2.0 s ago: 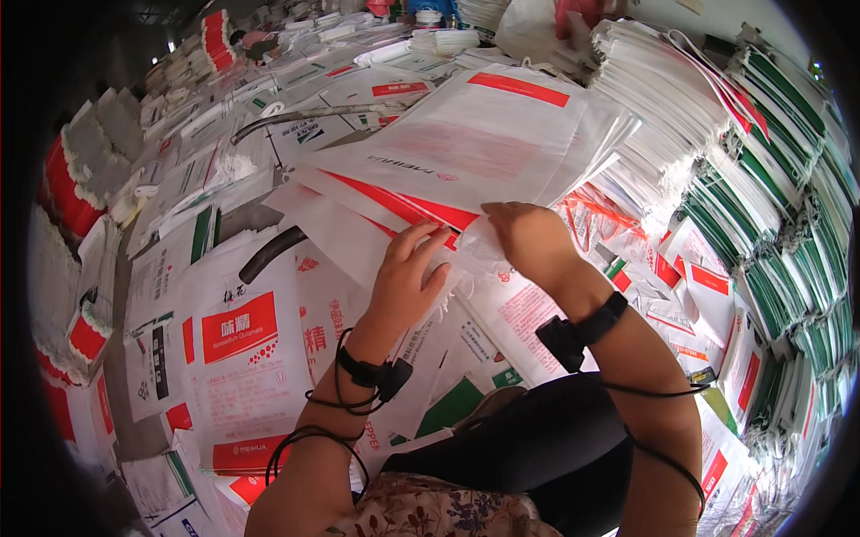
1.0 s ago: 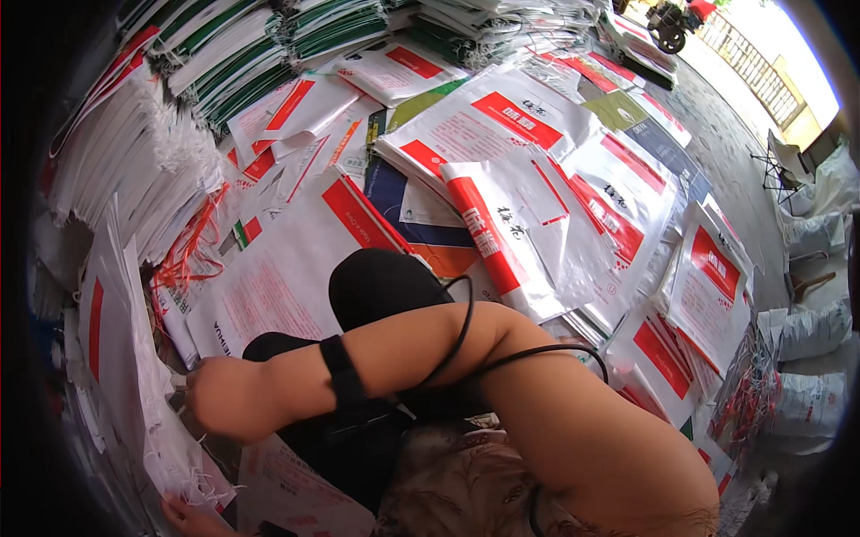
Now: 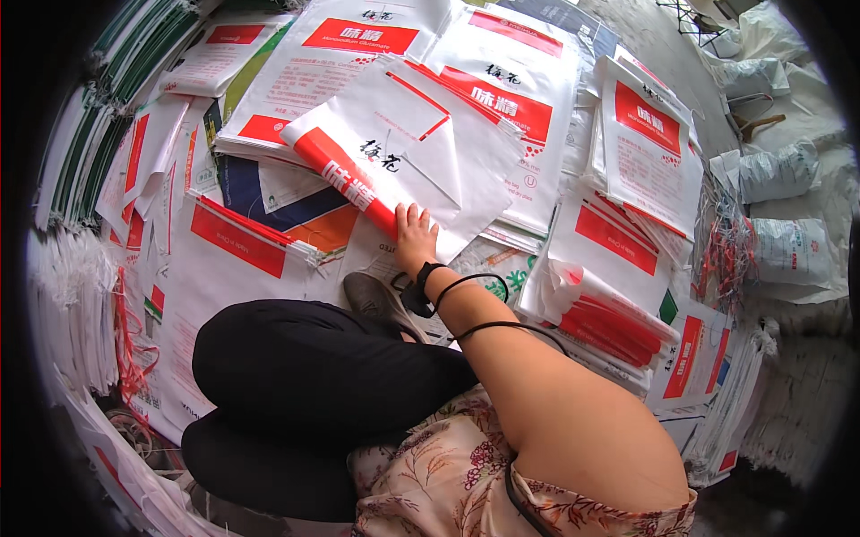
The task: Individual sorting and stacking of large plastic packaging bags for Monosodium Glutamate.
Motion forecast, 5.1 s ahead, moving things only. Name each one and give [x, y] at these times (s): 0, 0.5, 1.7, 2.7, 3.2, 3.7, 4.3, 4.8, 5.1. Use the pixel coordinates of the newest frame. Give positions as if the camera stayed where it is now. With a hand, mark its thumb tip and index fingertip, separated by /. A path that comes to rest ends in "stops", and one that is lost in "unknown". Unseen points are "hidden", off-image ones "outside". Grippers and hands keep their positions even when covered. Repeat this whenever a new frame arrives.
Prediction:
folded white and red MSG bag: [403, 154] [399, 149] [195, 111] outside [345, 535] [342, 518] [326, 532] outside outside
white MSG bag with red bands: [121, 477] [121, 477] [121, 477] [121, 477] [121, 477] [121, 477] [121, 477] [121, 477] outside
left hand: outside outside [254, 489]/[213, 481] [319, 532]/[318, 533] outside [384, 521]/[382, 523] [301, 481]/[294, 490] [303, 483]/[291, 482] outside
right hand: [402, 241]/[406, 205] [410, 217]/[409, 201] [210, 6]/[172, 11] [320, 534]/[307, 535] outside [215, 481]/[216, 484] [211, 461]/[209, 461] [186, 511]/[172, 534] outside

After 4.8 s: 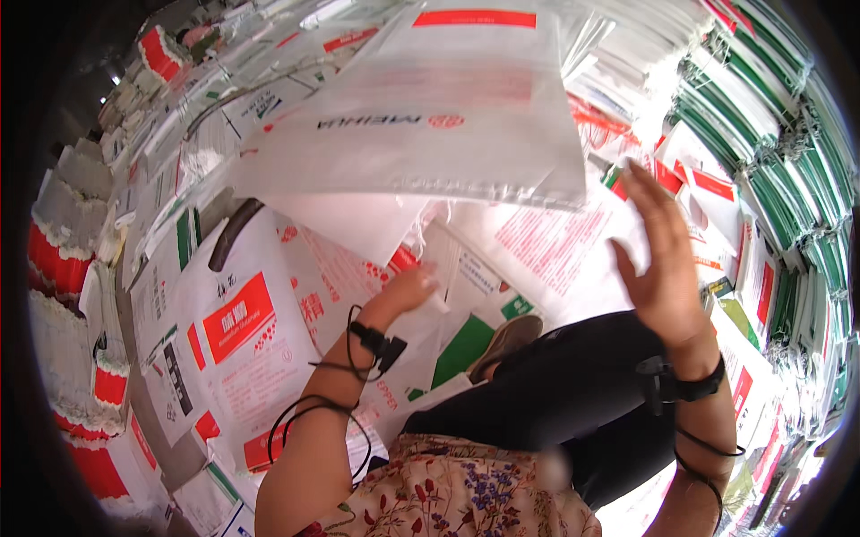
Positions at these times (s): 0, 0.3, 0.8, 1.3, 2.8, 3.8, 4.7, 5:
white MSG bag with red bands: [437, 101] [455, 77] [486, 93] [586, 11] [704, 453] [729, 384] hidden hidden
left hand: [442, 284]/[440, 264] [516, 296]/[539, 273] [435, 206]/[457, 180] [584, 213]/[618, 195] [658, 330]/[681, 310] [670, 312]/[671, 296] [647, 303]/[666, 284] [397, 182]/[396, 151]
right hand: [627, 243]/[624, 186] [567, 211]/[556, 182] [663, 236]/[657, 201] [725, 99]/[722, 106] [623, 480]/[625, 480] [680, 400]/[675, 391] [725, 260]/[715, 252] [584, 179]/[579, 162]

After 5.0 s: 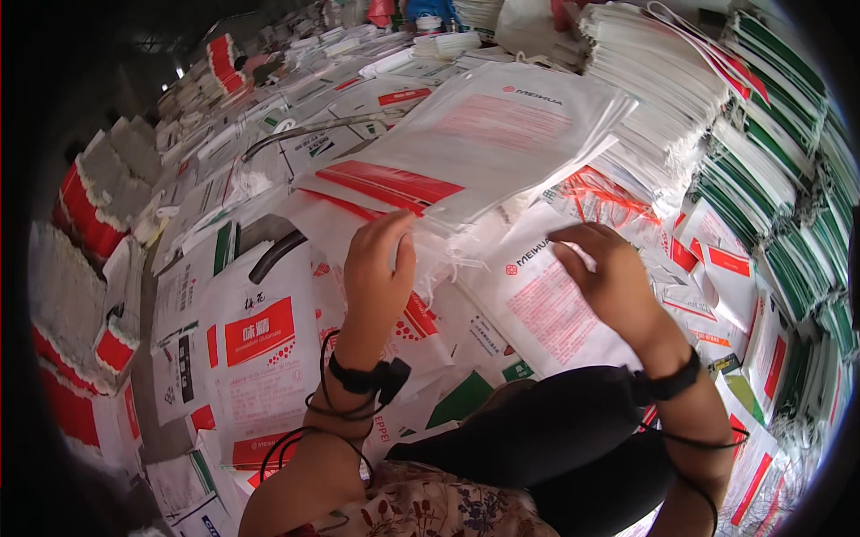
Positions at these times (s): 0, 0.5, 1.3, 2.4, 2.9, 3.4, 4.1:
left hand: [409, 241]/[412, 216] [416, 250]/[403, 216] [386, 232]/[372, 207] unknown
right hand: [561, 252]/[559, 238] [443, 232]/[445, 202] [413, 230]/[420, 205] [404, 213]/[417, 182] [683, 338]/[682, 328] [611, 443]/[620, 441] [606, 437]/[615, 430]

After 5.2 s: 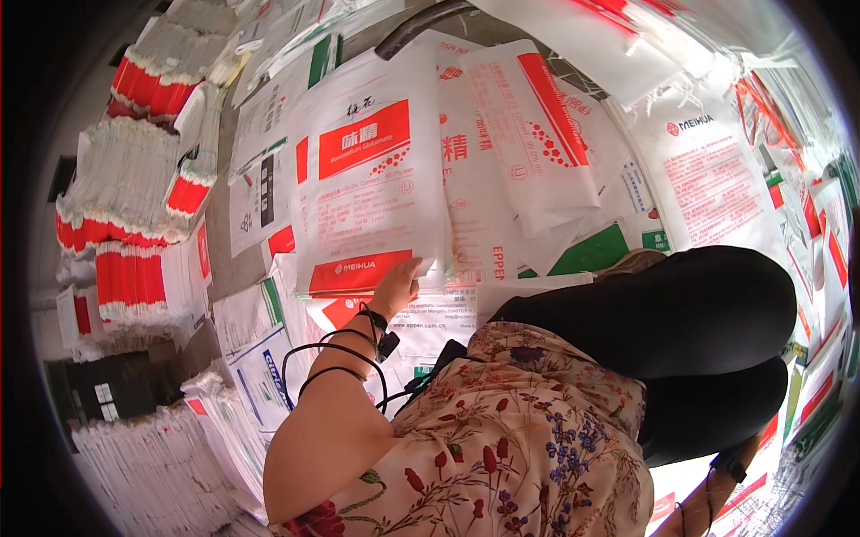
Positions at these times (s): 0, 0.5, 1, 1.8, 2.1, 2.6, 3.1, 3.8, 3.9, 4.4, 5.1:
white MSG bag with red bands: [365, 172] [365, 172] [369, 161] [564, 171] [672, 170] [788, 270] [780, 255] [777, 251] [779, 260] [778, 263] [755, 216]
left hand: [431, 273]/[437, 251] [422, 264]/[442, 248] [438, 280]/[444, 266] [737, 213]/[744, 216] [817, 237]/[825, 222] [676, 243]/[667, 240] [653, 225]/[649, 235] [654, 194]/[651, 202] [652, 189]/[649, 198] [651, 187]/[646, 194] [657, 220]/[655, 226]
right hand: [808, 381]/[811, 374] [797, 342]/[799, 335] [782, 347]/[784, 339] [762, 281]/[774, 263] [789, 280]/[817, 257] [793, 397]/[798, 389] [725, 402]/[727, 397] [720, 386]/[713, 385] [715, 386]/[710, 387] [719, 383]/[713, 386] [739, 394]/[734, 395]

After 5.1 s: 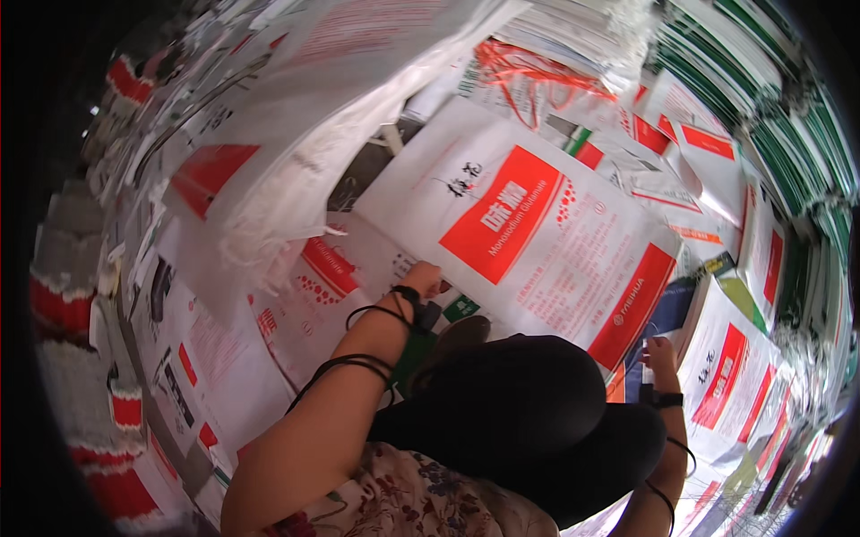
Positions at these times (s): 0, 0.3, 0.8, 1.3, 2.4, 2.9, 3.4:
bunch of white MEIHUA bags with red ends: [316, 81] [316, 81] [316, 81] [399, 81] [397, 83] [407, 29] [410, 90]
left hand: [480, 292]/[480, 298] [466, 295]/[466, 296] [421, 322]/[431, 303] [264, 198]/[259, 185] [291, 192]/[289, 190] [285, 194]/[268, 185] [300, 240]/[246, 197]
right hand: [668, 371]/[665, 374] [688, 329]/[685, 328] [457, 211]/[450, 189] [313, 202]/[315, 172] [321, 204]/[317, 191] [345, 49]/[347, 40] [418, 243]/[390, 213]

